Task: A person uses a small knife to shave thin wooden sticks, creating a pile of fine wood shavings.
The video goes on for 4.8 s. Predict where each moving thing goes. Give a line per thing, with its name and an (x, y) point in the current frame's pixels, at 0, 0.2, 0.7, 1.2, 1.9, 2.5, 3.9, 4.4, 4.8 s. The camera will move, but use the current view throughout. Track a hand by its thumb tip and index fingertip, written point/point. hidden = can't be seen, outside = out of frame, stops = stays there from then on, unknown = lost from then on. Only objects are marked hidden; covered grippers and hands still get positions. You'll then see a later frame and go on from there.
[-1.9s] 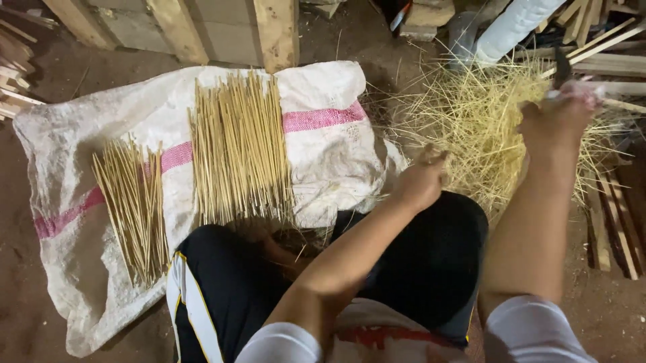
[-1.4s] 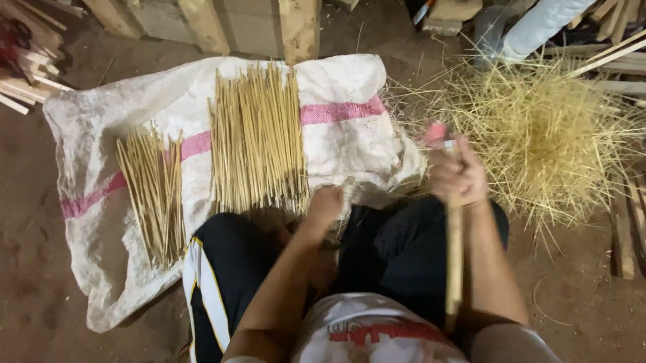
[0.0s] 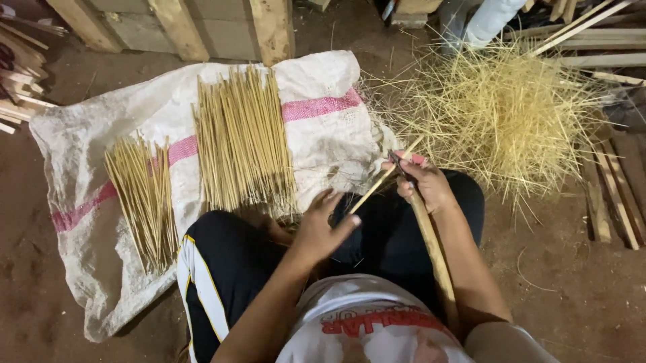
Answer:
knife with long curved wooden handle: (431, 240) (429, 239) (403, 257) (385, 267) (390, 262) (390, 263) (440, 229) (436, 229) (411, 245)
thin wooden stick: (386, 175) (380, 176) (361, 184) (358, 184) (354, 190) (356, 187) (351, 190) stops
left hand: (359, 219)/(342, 191) (344, 211)/(348, 204) (332, 218)/(333, 215) (327, 223)/(330, 219) (323, 227)/(327, 223) (324, 226)/(330, 223) (321, 230)/(325, 228) stops
right hand: (398, 159)/(405, 162) (397, 163)/(406, 163) (358, 196)/(365, 194) (336, 219)/(337, 214) (343, 210)/(336, 204) (341, 215)/(342, 210) (407, 148)/(411, 146) (406, 149)/(410, 148) (362, 183)/(367, 176)

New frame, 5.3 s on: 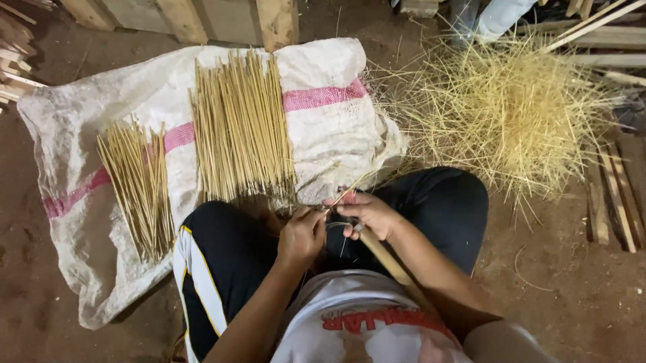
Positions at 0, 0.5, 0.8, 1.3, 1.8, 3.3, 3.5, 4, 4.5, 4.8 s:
knife with long curved wooden handle: (386, 260) (432, 238) (462, 229) (421, 246) (389, 259) (396, 261) (436, 233) (437, 230) (435, 229) (386, 261)
thin wooden stick: (349, 191) (356, 191) (322, 207) (319, 192) (361, 183) (355, 193) (363, 195) (362, 191) (363, 188) (357, 188)
left hand: (322, 218)/(324, 217) (321, 225)/(325, 220) (308, 216)/(310, 211) (305, 199)/(308, 192) (335, 214)/(337, 213) (329, 228)/(334, 229) (331, 231)/(337, 230) (329, 231)/(338, 222) (327, 232)/(335, 222) (329, 224)/(333, 218)
right hand: (335, 210)/(337, 204) (389, 166)/(395, 161) (444, 140)/(450, 140) (389, 174)/(394, 168) (346, 210)/(349, 205) (349, 208)/(353, 202) (396, 153)/(398, 152) (399, 152)/(403, 146) (402, 147)/(407, 146) (344, 216)/(343, 209)

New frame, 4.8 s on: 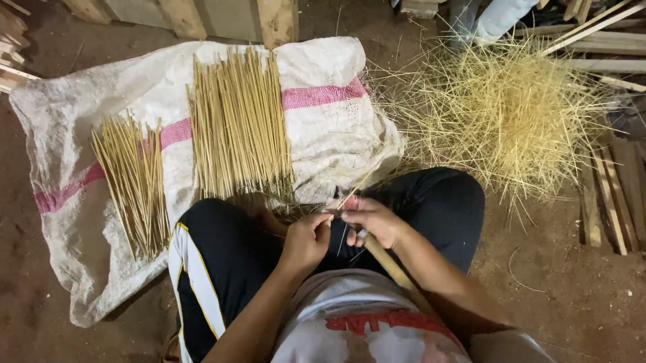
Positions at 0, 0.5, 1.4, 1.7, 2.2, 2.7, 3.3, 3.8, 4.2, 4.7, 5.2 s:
knife with long curved wooden handle: (385, 261) (384, 261) (424, 240) (390, 255) (388, 256) (436, 244) (389, 260) (431, 248) (397, 257) (426, 241) (369, 221)
thin wooden stick: (356, 188) (355, 192) (333, 206) (325, 211) (298, 241) (311, 208) (356, 185) (354, 193) (352, 191) (344, 202) (280, 171)
left hand: (327, 224)/(331, 217) (326, 223)/(326, 218) (321, 217)/(319, 217) (319, 216)/(317, 215) (329, 214)/(326, 209) (309, 202)/(316, 193) (329, 223)/(331, 223) (322, 225)/(327, 222) (317, 228)/(319, 226) (308, 237)/(311, 236) (264, 212)/(268, 204)
right hand: (343, 216)/(342, 209) (343, 215)/(342, 210) (393, 167)/(394, 161) (344, 199)/(342, 192) (348, 203)/(350, 199) (455, 132)/(391, 147) (344, 208)/(343, 199) (401, 160)/(398, 160) (350, 200)/(353, 198) (393, 164)/(399, 164) (316, 153)/(320, 147)

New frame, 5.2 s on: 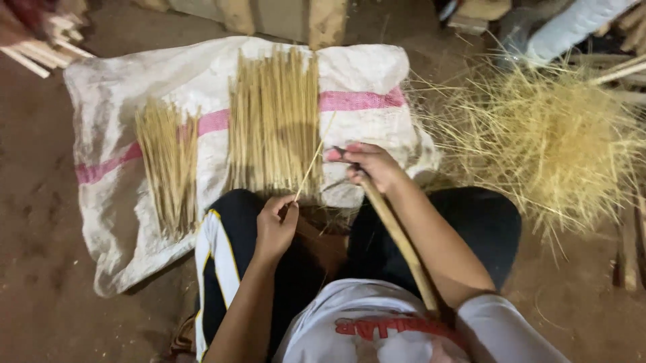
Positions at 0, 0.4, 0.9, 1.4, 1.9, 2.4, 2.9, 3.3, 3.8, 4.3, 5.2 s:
knife with long curved wooden handle: (394, 227) (299, 203) (281, 204) (389, 203) (434, 231) (440, 249) (435, 258) (443, 254) (459, 253) (455, 248) (428, 266)
thin wooden stick: (311, 167) (207, 163) (179, 161) hidden hidden hidden hidden hidden hidden hidden hidden
thin wooden stick: hidden hidden hidden hidden hidden (250, 124) (377, 186) (404, 174) (402, 185) (407, 179) (375, 172)
thin wooden stick: hidden hidden hidden hidden hidden hidden hidden (320, 196) (270, 165) (271, 153) (271, 153)
left hand: (292, 206)/(296, 199) (214, 193)/(213, 187) (183, 198)/(186, 199) (218, 156)/(213, 148) (255, 148)/(248, 152) (259, 142)/(257, 139) (352, 216)/(357, 211) (337, 194)/(334, 194) (306, 192)/(287, 171) (372, 206)/(369, 197) (355, 199)/(356, 193)
right hand: (348, 154)/(352, 148) (227, 139)/(228, 134) (213, 154)/(212, 151) (348, 136)/(349, 132) (413, 160)/(415, 156) (411, 163)/(416, 162) (408, 173)/(397, 164) (416, 173)/(423, 172) (445, 163)/(458, 166) (436, 165)/(446, 165) (395, 196)/(397, 193)

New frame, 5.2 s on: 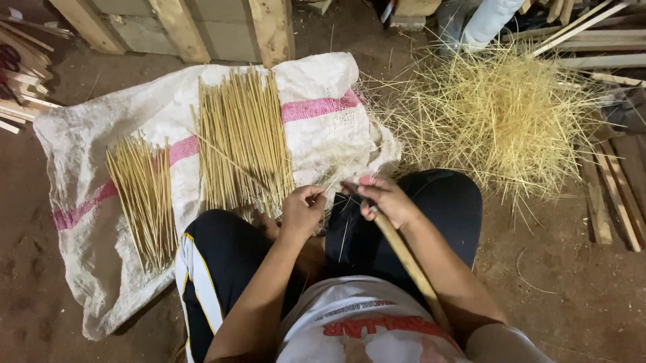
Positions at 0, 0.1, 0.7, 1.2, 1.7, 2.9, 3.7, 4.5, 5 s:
knife with long curved wooden handle: (401, 250) (395, 253) (439, 227) (398, 250) (435, 233) (437, 227) (378, 257) (436, 232) (414, 240)
thin wooden stick: (338, 169) (337, 172) (356, 189) (346, 189) (349, 179) (355, 182) (333, 198) (268, 226) (334, 192)
left hand: (323, 198)/(324, 192) (325, 196)/(324, 192) (312, 230)/(313, 226) (315, 225)/(316, 222) (315, 221)/(318, 219) (319, 227)/(320, 224) (314, 216)/(315, 215) (294, 200)/(300, 194) (291, 208)/(301, 206)
right hand: (360, 189)/(362, 185) (352, 195)/(355, 189) (417, 143)/(423, 142) (353, 187)/(352, 184) (408, 151)/(414, 150) (402, 143)/(397, 138) (333, 209)/(333, 203) (415, 154)/(416, 153) (383, 174)/(382, 170)

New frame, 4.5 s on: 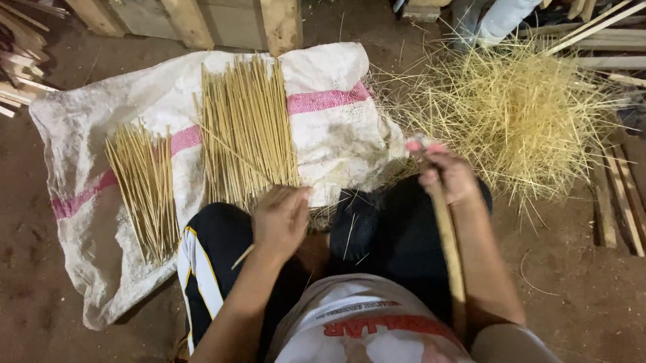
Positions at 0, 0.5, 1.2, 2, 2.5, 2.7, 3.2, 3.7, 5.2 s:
knife with long curved wooden handle: (447, 232) (424, 239) (433, 233) (390, 260) (444, 223) (402, 258) (406, 253) (413, 244) (430, 223)
thin wooden stick: (278, 220) (345, 187) (364, 186) (357, 187) (363, 184) (356, 183) (355, 192) (322, 221) (290, 222)
left hand: (305, 195)/(311, 188) (302, 203)/(311, 200) (330, 219)/(334, 214) (331, 219)/(336, 219) (330, 222)/(337, 226) (330, 220)/(338, 224) (329, 219)/(334, 217) (327, 219)/(328, 215) (260, 254)/(263, 252)
right hand: (430, 150)/(431, 150) (396, 170)/(395, 165) (403, 152)/(400, 145) (347, 212)/(347, 208) (426, 143)/(427, 145) (349, 188)/(343, 193) (363, 186)/(362, 184) (373, 173)/(372, 172) (405, 146)/(397, 144)

